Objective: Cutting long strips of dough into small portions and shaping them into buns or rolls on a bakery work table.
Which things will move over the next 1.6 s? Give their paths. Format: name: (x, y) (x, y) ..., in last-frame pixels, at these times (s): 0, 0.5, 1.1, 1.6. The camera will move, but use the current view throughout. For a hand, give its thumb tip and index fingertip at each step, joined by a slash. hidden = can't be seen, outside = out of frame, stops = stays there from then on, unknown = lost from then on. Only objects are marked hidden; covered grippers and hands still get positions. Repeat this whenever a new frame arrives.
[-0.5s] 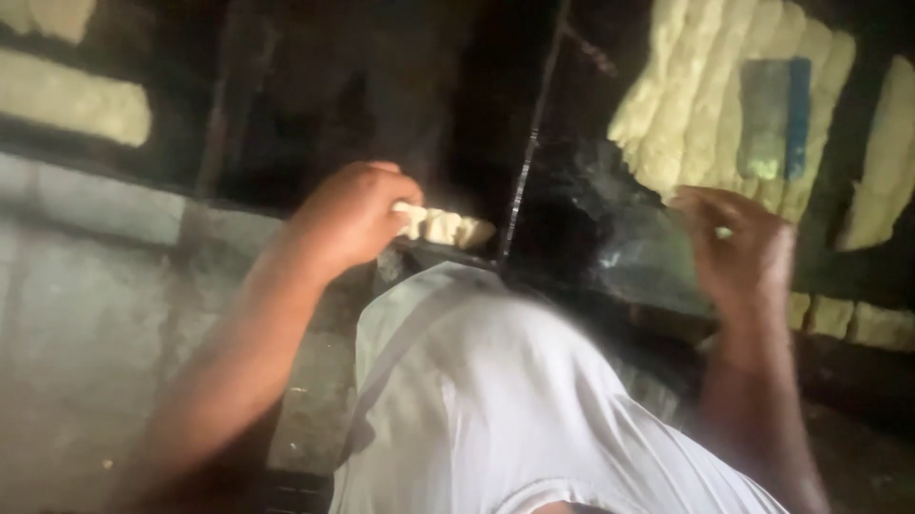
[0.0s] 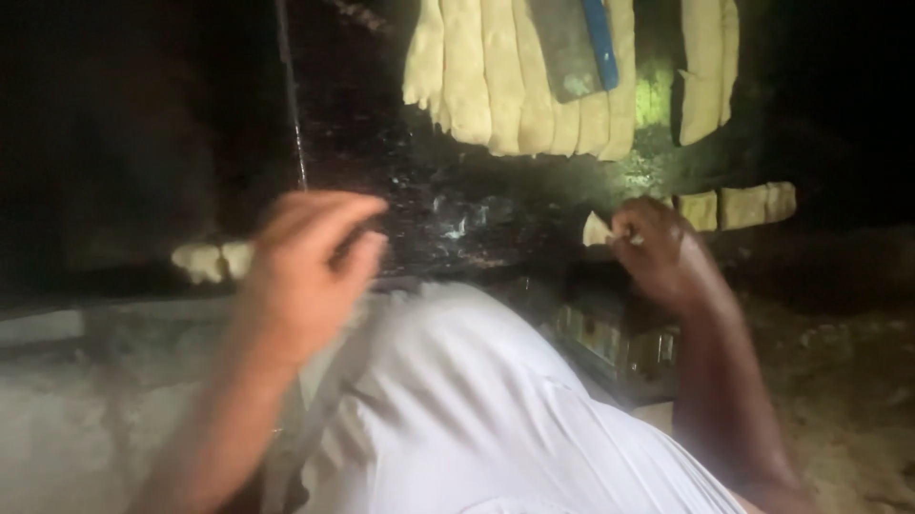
square-cut dough portion: (600, 228) (363, 202) (358, 205) (410, 209)
left hand: (378, 236)/(377, 200) (357, 208)/(362, 186) (380, 223)/(383, 216) (404, 219)/(422, 185)
right hand: (615, 240)/(620, 228) (464, 99)/(453, 104) (391, 205)/(385, 182) (412, 255)/(416, 215)

